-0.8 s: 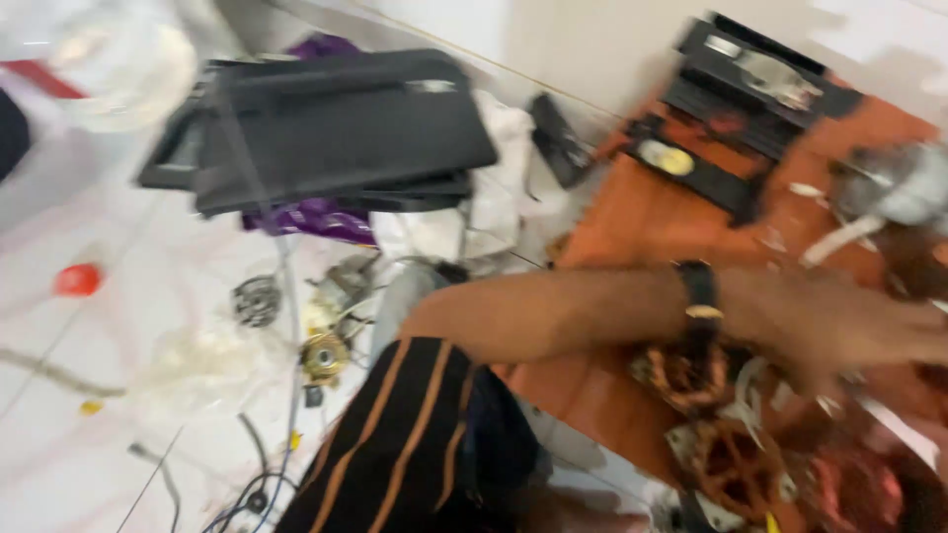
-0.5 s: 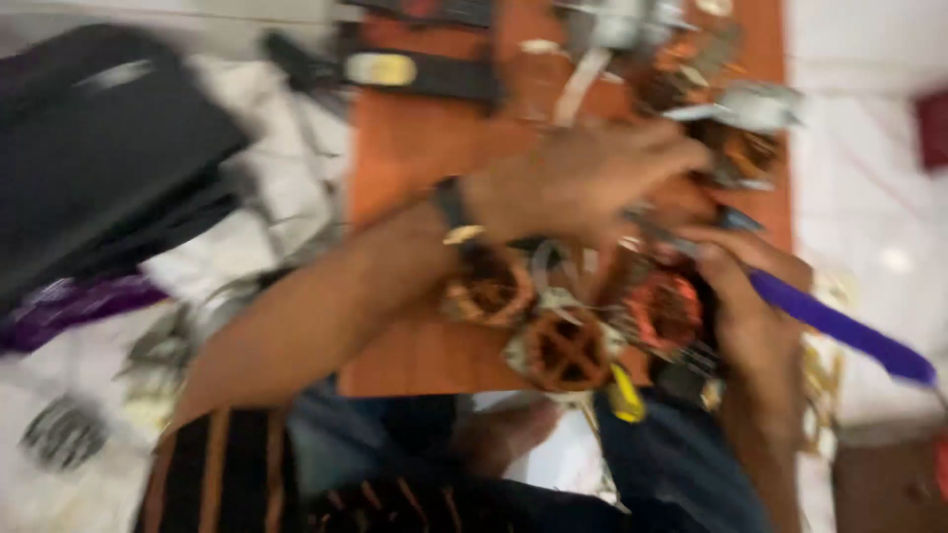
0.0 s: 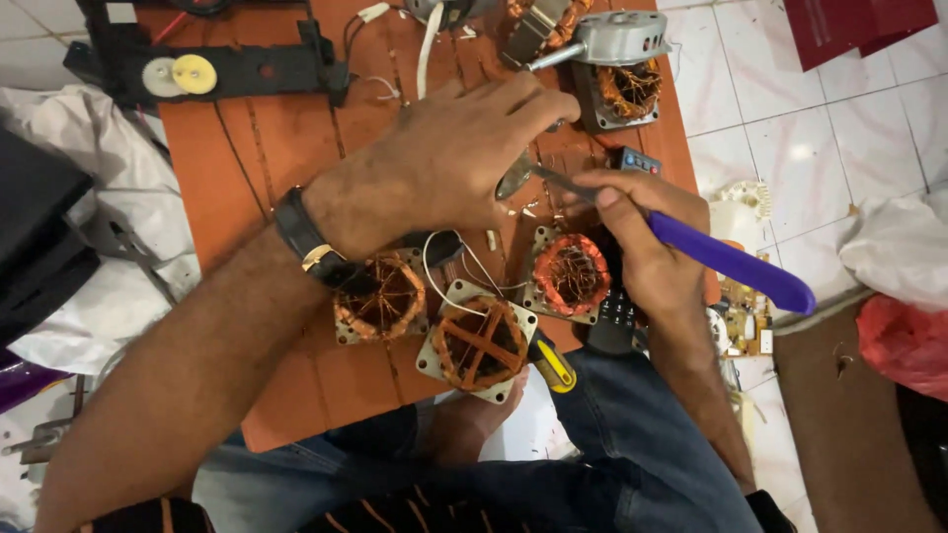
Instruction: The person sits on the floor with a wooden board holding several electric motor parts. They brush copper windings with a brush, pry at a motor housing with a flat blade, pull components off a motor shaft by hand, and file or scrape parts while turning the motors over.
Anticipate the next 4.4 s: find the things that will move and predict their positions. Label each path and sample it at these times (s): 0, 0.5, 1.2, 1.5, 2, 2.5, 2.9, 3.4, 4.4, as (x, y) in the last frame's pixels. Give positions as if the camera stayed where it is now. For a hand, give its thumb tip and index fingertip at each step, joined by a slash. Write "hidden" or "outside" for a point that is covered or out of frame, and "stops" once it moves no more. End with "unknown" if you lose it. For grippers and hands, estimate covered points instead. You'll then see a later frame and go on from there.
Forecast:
purple-handled knife: (670, 232) (677, 223) (668, 241) (664, 235) (664, 230) (658, 211) (658, 238) (660, 244) (654, 247)
small grey metal motor housing: (514, 175) (516, 178) (514, 179) (515, 176) (517, 177) (521, 157) (519, 177) stops
left hand: (520, 191)/(564, 104) (526, 188)/(562, 108) (510, 200)/(563, 112) (509, 195)/(563, 110) (524, 186)/(559, 107) (510, 200)/(563, 98) (507, 187)/(567, 109) (499, 200)/(567, 110) (510, 189)/(565, 108)

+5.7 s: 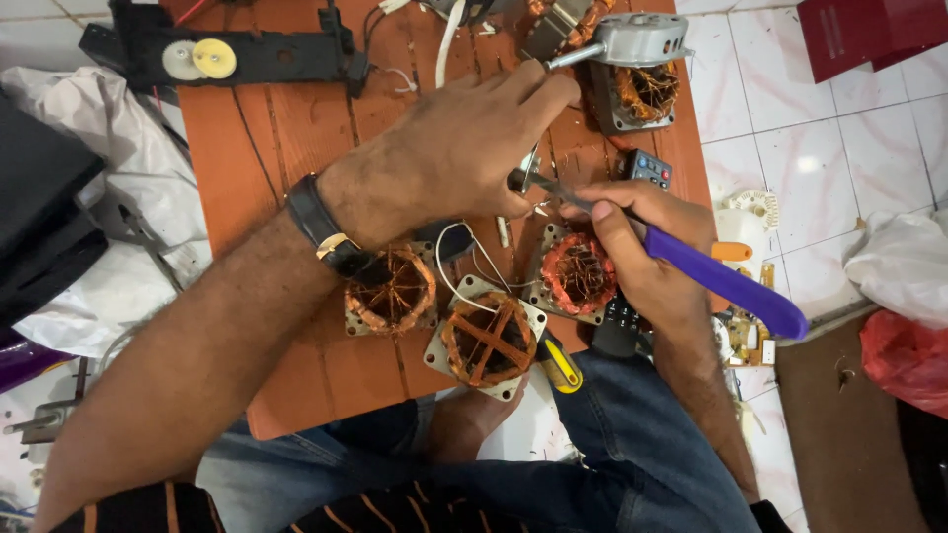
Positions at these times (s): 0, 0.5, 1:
left hand: (512, 189)/(559, 88) (519, 186)/(554, 89) (526, 207)/(562, 87)

